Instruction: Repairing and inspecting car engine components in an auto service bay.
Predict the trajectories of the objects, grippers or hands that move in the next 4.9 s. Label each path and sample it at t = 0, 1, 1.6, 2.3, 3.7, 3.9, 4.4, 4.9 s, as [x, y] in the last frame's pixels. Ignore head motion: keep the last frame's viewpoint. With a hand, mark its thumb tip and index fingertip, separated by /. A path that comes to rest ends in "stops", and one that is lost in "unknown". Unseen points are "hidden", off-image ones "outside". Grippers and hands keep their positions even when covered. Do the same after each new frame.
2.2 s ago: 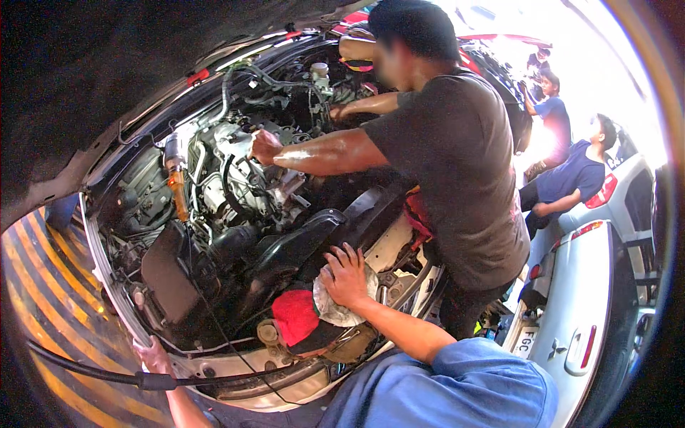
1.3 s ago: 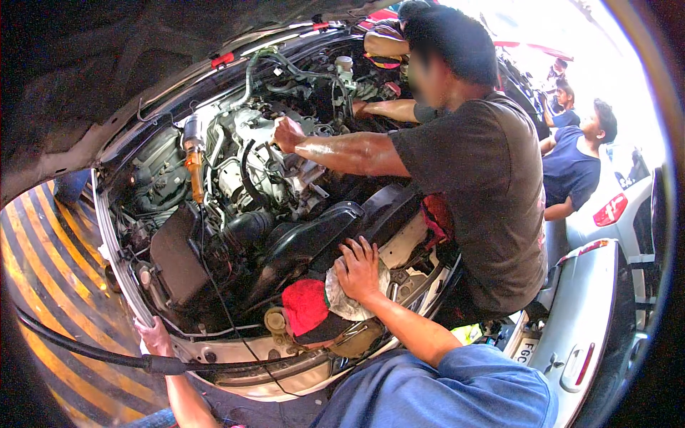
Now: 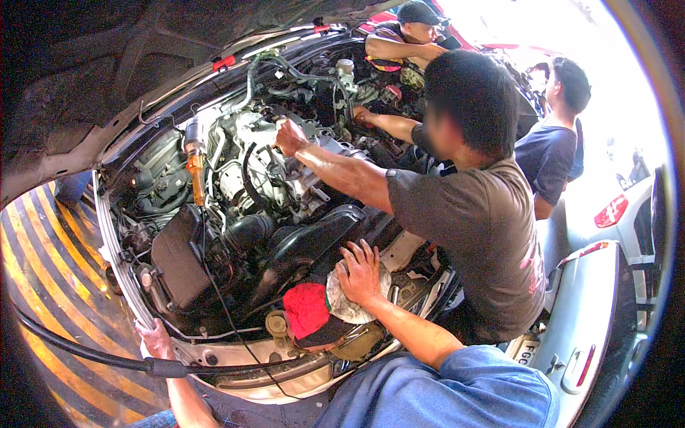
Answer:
left hand: [153, 318]/[138, 319] [153, 318]/[136, 319] [153, 318]/[137, 319] [154, 317]/[136, 320] [149, 315]/[132, 315] [149, 314]/[132, 315] [147, 315]/[131, 315] [155, 300]/[146, 307]

